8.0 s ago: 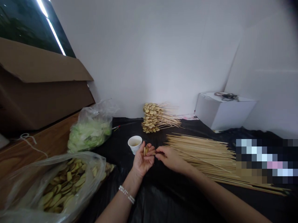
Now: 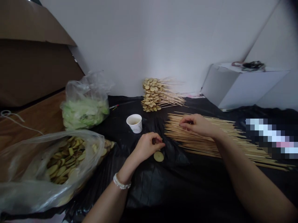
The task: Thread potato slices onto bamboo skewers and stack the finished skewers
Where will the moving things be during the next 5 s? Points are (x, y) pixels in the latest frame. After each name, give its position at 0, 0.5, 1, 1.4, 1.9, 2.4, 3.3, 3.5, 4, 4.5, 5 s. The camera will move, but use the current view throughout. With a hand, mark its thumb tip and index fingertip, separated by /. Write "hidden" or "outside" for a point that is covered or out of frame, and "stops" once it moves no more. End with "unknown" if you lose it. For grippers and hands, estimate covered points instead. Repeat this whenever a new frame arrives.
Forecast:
round potato slice: (160, 140) (158, 136) (157, 133) (154, 129) (151, 127) stops
left hand: (165, 146)/(162, 144) (162, 143)/(162, 144) (155, 129)/(155, 131) (153, 130)/(152, 129) (151, 129)/(149, 127) (152, 129)/(150, 127) (153, 128)/(154, 131) (152, 128)/(152, 130) (153, 129)/(153, 132) stops
right hand: (182, 125)/(181, 127) (183, 128)/(183, 130) (177, 127)/(175, 127) (168, 132)/(165, 130) (167, 135)/(163, 132) (167, 135)/(163, 134) (166, 135)/(164, 137) (165, 135)/(164, 136) (167, 135)/(166, 139) (167, 135)/(167, 138) (165, 135)/(163, 137)

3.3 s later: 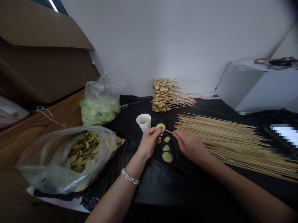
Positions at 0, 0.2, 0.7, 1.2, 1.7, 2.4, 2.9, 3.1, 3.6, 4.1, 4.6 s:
right hand: (175, 136)/(173, 137) (175, 136)/(173, 137) (176, 136)/(175, 140) (177, 136)/(176, 139) (174, 136)/(173, 138) (176, 137)/(176, 144) (176, 137)/(177, 144) (175, 136)/(176, 144) (174, 136)/(172, 139) (179, 138)/(175, 139) (176, 137)/(176, 143)

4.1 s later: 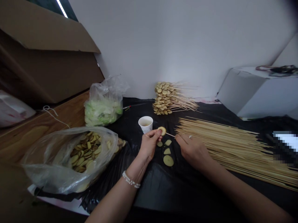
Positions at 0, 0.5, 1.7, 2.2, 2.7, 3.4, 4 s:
round potato slice: (162, 131) (163, 132) (163, 132) (162, 132) (164, 133) (165, 134) (171, 138)
left hand: (164, 131)/(163, 132) (165, 132)/(165, 134) (165, 131)/(165, 133) (165, 132)/(164, 133) (165, 133)/(166, 135) (167, 134)/(167, 136) (173, 138)/(173, 141)

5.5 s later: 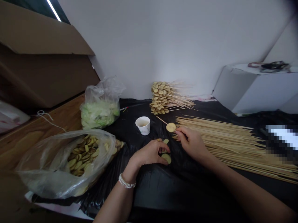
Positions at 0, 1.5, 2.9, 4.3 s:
bamboo skewer: (176, 131) (173, 137) (172, 137) (171, 140)
round potato slice: (171, 127) (167, 134) (167, 135) (166, 137)
large round potato slice: (166, 159) (147, 126) (146, 126) (150, 127)
left hand: (169, 166)/(171, 155) (148, 125)/(147, 122) (148, 126)/(146, 122) (150, 126)/(151, 125)
right hand: (177, 132)/(174, 134) (173, 137)/(172, 142) (173, 138)/(171, 142) (172, 141)/(172, 147)

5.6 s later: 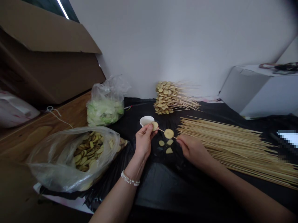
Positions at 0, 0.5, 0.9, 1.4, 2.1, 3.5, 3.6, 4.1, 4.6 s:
bamboo skewer: (176, 138) (175, 139) (174, 140) (172, 140) (182, 129) (175, 138) stops
round potato slice: (169, 134) (169, 134) (168, 135) (167, 135) (177, 124) (169, 134) stops
large round potato slice: (154, 126) (156, 127) (157, 127) (161, 129) (171, 117) (161, 129) stops
small round potato slice: (162, 143) (162, 143) (162, 143) (162, 143) (162, 143) (150, 124) stops
left hand: (154, 125)/(155, 124) (156, 126)/(157, 125) (157, 126)/(158, 126) (161, 128)/(162, 129) (165, 131)/(167, 132) (151, 124)/(151, 123) (152, 124)/(151, 123) (152, 124)/(152, 124) (154, 125)/(154, 125)
right hand: (179, 141)/(178, 146) (178, 141)/(177, 147) (177, 142)/(177, 148) (174, 141)/(175, 149) (183, 132)/(184, 139) (177, 139)/(176, 144) (177, 139)/(176, 145) (178, 141)/(178, 148) (176, 141)/(176, 148)

